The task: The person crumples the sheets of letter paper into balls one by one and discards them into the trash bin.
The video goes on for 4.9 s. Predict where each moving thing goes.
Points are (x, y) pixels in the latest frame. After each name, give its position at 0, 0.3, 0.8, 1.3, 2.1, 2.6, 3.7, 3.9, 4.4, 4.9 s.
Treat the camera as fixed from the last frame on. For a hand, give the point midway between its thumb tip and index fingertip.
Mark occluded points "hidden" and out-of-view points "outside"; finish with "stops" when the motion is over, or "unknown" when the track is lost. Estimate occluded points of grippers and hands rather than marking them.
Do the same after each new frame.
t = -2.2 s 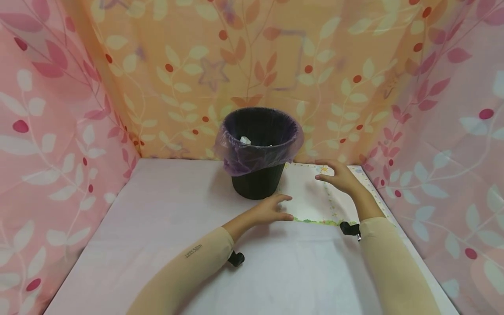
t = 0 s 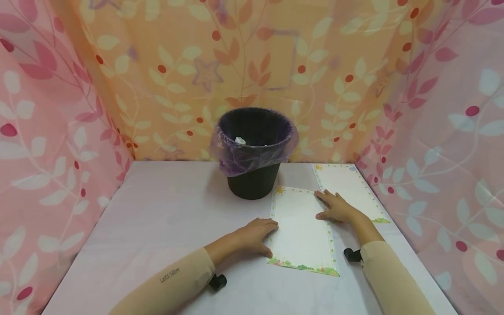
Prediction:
letter paper with decorated border: (303, 227) (304, 227) (303, 225) (306, 222) (317, 209) (290, 196) (245, 201) (248, 197) (248, 208) (265, 226)
left hand: (275, 243) (274, 243) (275, 244) (274, 219) (280, 213) (249, 205) (227, 198) (214, 184) (219, 199) (249, 218)
right hand: (315, 206) (316, 201) (325, 201) (334, 200) (353, 199) (340, 180) (253, 209) (260, 206) (267, 211) (272, 199)

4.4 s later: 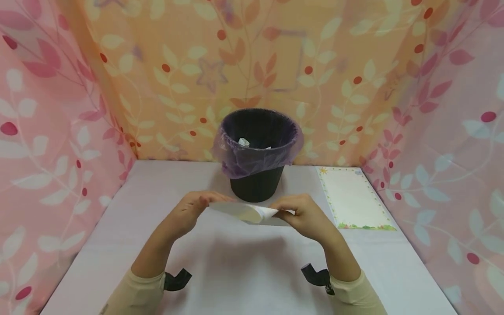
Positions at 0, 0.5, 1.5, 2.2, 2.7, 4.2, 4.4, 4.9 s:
letter paper with decorated border: (250, 214) (267, 233) (249, 214) (246, 214) (244, 211) (246, 214) (264, 210) (257, 214)
left hand: (220, 204) (251, 223) (242, 216) (241, 217) (243, 217) (238, 210) (250, 214) (252, 220)
right hand: (270, 217) (276, 204) (254, 209) (248, 218) (247, 212) (252, 213) (267, 202) (260, 208)

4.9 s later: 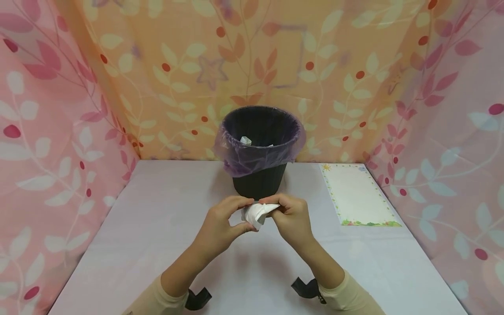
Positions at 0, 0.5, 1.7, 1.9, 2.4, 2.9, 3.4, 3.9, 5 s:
letter paper with decorated border: (259, 213) (243, 209) (248, 209) (250, 206) (236, 201) (248, 213) (253, 208) stops
left hand: (254, 218) (244, 214) (241, 207) (246, 207) (234, 193) (245, 208) (253, 212) stops
right hand: (263, 206) (249, 212) (256, 211) (258, 208) (242, 213) (250, 219) (258, 219) (253, 219) (257, 209)

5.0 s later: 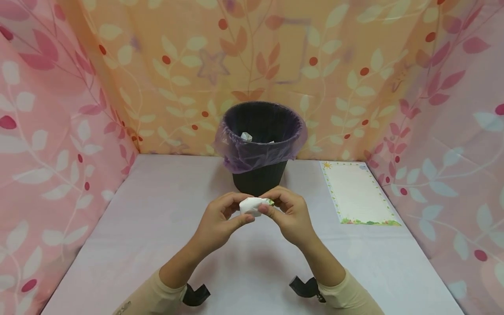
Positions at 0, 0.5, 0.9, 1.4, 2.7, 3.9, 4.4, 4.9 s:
letter paper with decorated border: (254, 206) (255, 212) (256, 211) (247, 196) (247, 205) (250, 209) stops
left hand: (253, 212) (254, 219) (252, 214) (242, 201) (246, 207) (249, 207) (249, 206) (246, 208)

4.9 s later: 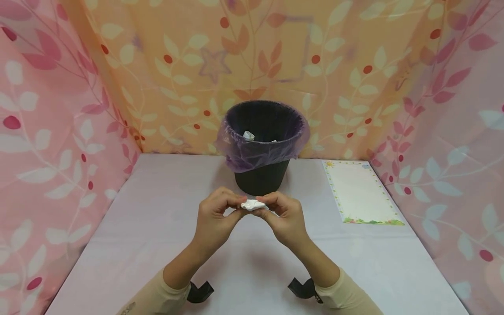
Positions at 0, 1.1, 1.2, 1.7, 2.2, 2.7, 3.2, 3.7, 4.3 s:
letter paper with decorated border: (254, 206) (263, 193) (263, 193) (263, 191) (265, 189) (272, 184) (280, 168) (283, 135) (277, 101)
left hand: (248, 208) (238, 176) (235, 167) (229, 131) (233, 122) stops
right hand: (254, 210) (265, 198) (265, 197) (266, 194) (268, 193) (275, 188) (285, 171) (288, 135) (280, 96)

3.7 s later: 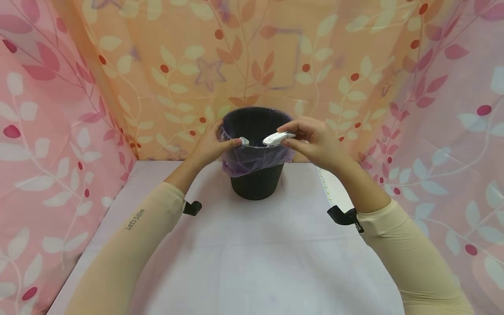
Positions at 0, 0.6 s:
letter paper with decorated border: (276, 139) (270, 107)
right hand: (281, 139) (273, 103)

